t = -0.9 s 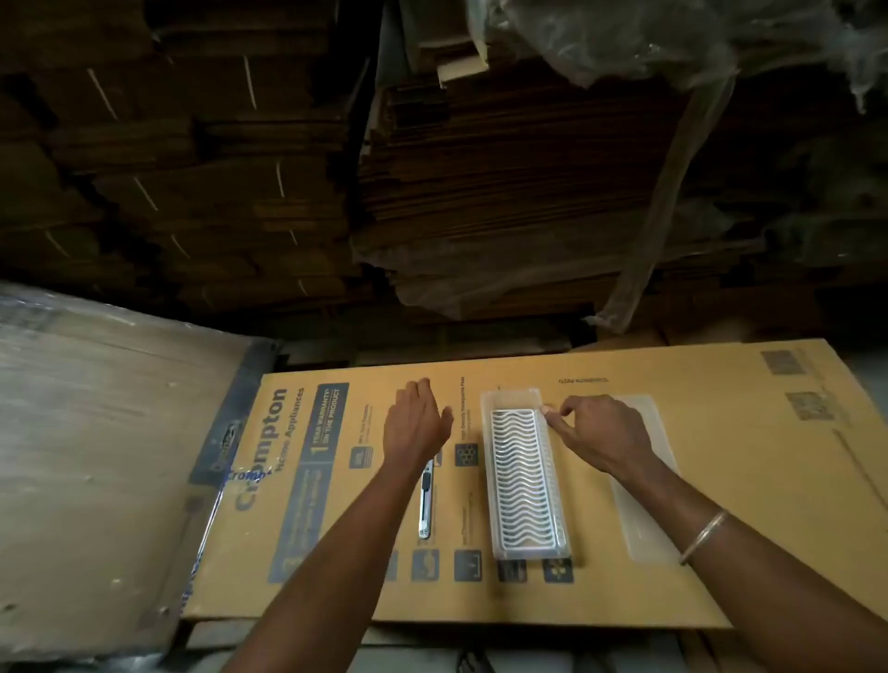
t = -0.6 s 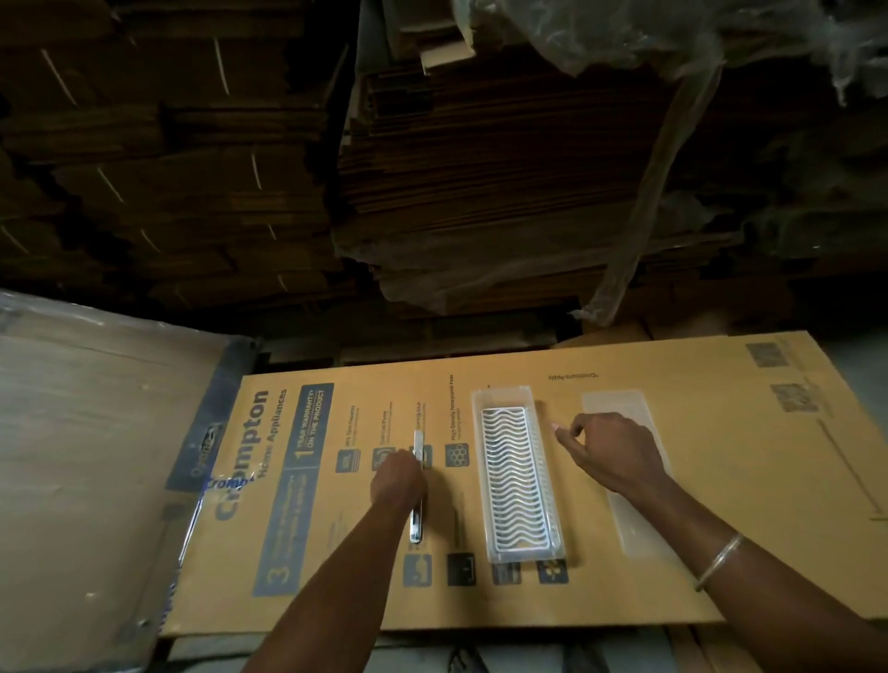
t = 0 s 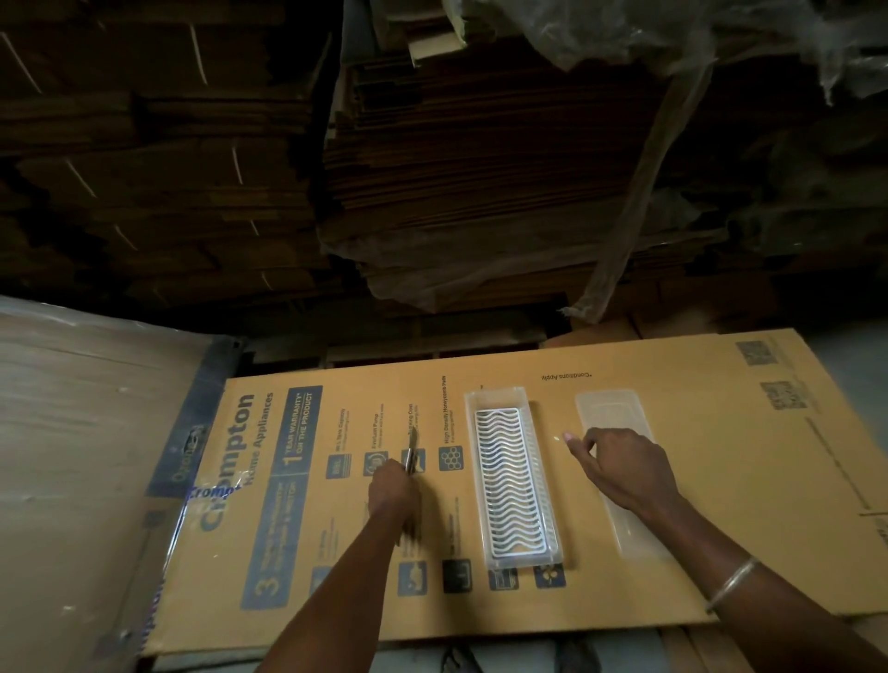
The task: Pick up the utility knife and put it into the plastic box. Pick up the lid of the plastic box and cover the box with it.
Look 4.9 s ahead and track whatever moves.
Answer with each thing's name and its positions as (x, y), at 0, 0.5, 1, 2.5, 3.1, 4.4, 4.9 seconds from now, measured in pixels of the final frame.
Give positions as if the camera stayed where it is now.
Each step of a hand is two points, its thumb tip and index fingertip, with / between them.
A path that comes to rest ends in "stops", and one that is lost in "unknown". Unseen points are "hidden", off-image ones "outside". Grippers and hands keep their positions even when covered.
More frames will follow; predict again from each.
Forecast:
silver and black utility knife: (411, 482) (414, 436) (441, 424) (507, 472) stops
translucent plastic lid: (627, 473) (627, 473) (627, 473) (627, 473) (624, 472) (509, 475) (512, 475)
left hand: (411, 478)/(403, 481) (421, 429)/(410, 427) (438, 418)/(444, 410) (510, 488)/(499, 447) (495, 469)/(489, 462) (508, 556)/(478, 541) (496, 555)/(477, 540)
right hand: (568, 434)/(586, 448) (572, 426)/(587, 442) (568, 417)/(582, 437) (610, 462)/(635, 493) (594, 484)/(642, 450) (473, 484)/(521, 431) (525, 459)/(517, 428)

